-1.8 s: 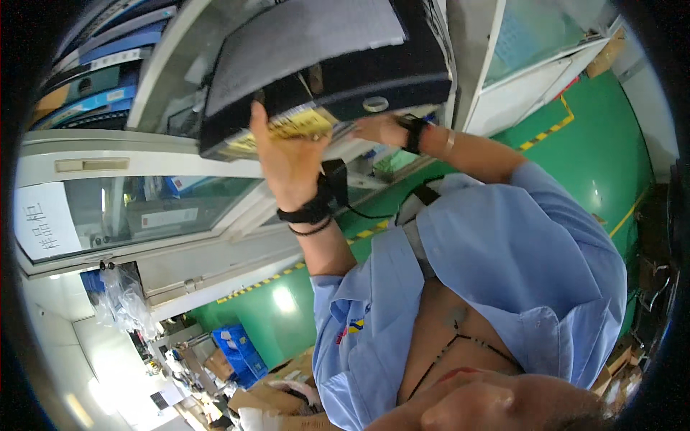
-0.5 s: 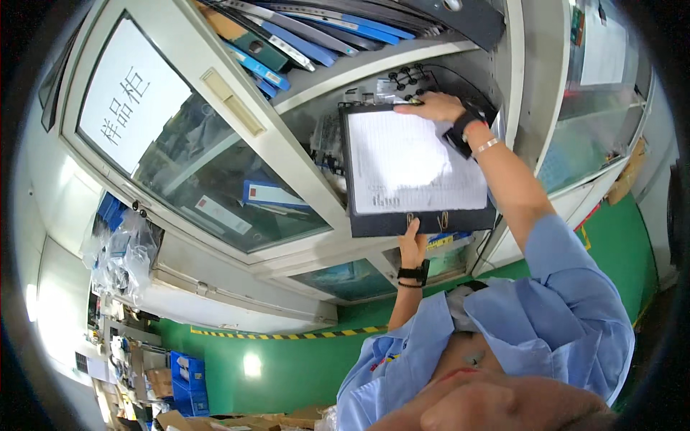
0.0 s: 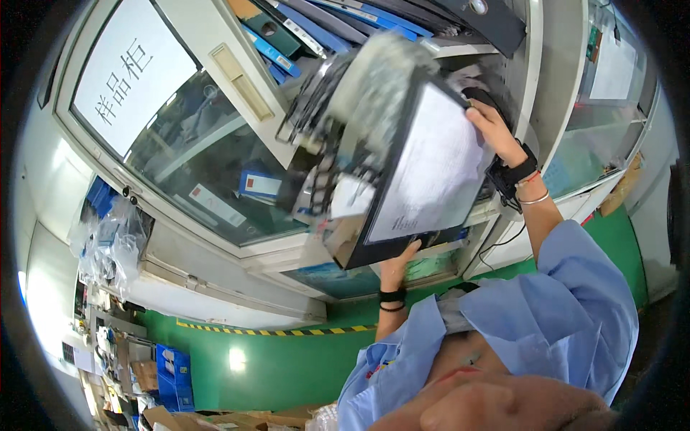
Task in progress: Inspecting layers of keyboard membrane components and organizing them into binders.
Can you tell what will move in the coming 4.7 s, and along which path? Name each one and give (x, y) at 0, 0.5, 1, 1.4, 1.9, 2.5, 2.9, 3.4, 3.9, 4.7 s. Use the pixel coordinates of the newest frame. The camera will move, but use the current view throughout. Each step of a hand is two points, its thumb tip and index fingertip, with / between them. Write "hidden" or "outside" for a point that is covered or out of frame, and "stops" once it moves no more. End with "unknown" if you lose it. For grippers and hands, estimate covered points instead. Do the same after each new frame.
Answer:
black binder with white cover sheet: (415, 170) (526, 233) (621, 268) (613, 294) (641, 216) (619, 281) (622, 328) hidden hidden hidden
left hand: (411, 243)/(402, 234) (468, 306)/(440, 226) (573, 265)/(579, 219) (573, 238)/(587, 207) (593, 229)/(608, 221) (605, 303)/(617, 316) (609, 342)/(619, 354) unknown
right hand: (461, 113)/(459, 119) (582, 236)/(567, 220) (593, 324)/(584, 315) (572, 336)/(564, 319) (554, 352)/(552, 343) (531, 367)/(526, 371) (540, 400)/(536, 404) unknown

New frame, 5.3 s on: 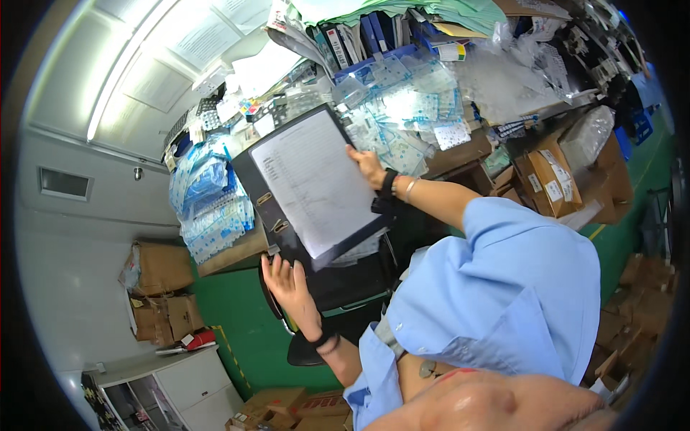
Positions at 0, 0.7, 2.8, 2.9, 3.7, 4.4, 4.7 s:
black binder with white cover sheet: (313, 185) (319, 160) stops
transparent keyboard membrane sheet: (451, 135) (451, 135) (501, 171) (507, 178) (611, 252) (637, 215) (649, 201)
left hand: (302, 264)/(270, 257) (369, 164)/(352, 149) (436, 112)/(443, 111) (450, 119)/(456, 119) (618, 254)/(620, 252) (644, 203)/(642, 202) (649, 190)/(647, 189)
right hand: (349, 148)/(350, 163) (438, 102)/(432, 97) (526, 181)/(528, 175) (531, 188)/(532, 182) (611, 297)/(616, 288) (647, 241)/(648, 239) (662, 219)/(661, 217)

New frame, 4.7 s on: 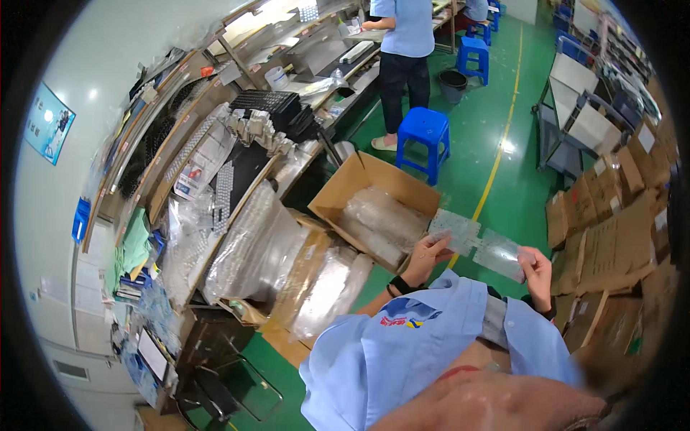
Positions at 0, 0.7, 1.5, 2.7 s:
transparent keyboard membrane sheet: (477, 242) (406, 130) (335, 72) (314, 80)
left hand: (446, 240)/(451, 234) (417, 127)/(411, 127) (389, 174)/(393, 172) (383, 167)/(381, 168)
right hand: (523, 259)/(520, 254) (444, 118)/(441, 132) (345, 65)/(340, 67) (356, 106)/(354, 112)

